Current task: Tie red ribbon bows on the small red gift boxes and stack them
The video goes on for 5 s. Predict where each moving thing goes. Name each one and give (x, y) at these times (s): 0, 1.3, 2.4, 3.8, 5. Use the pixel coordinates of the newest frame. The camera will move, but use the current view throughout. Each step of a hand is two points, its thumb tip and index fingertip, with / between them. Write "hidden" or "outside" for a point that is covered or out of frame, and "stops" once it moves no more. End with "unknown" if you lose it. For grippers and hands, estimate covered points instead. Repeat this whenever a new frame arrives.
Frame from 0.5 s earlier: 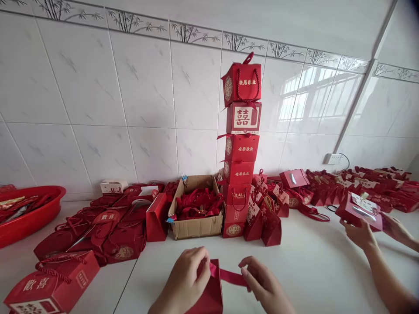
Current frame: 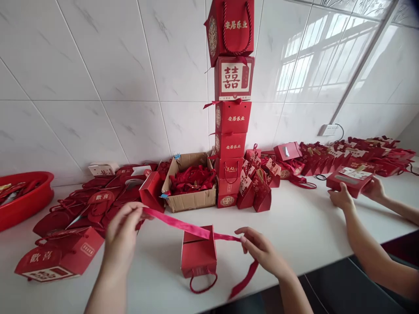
red satin ribbon: (204, 234) (185, 268) (190, 258) (185, 248) (197, 239)
right hand: (240, 236)/(234, 235) (183, 273)/(191, 272) (187, 238)/(192, 248) (234, 252)/(232, 264) (236, 231)/(238, 231)

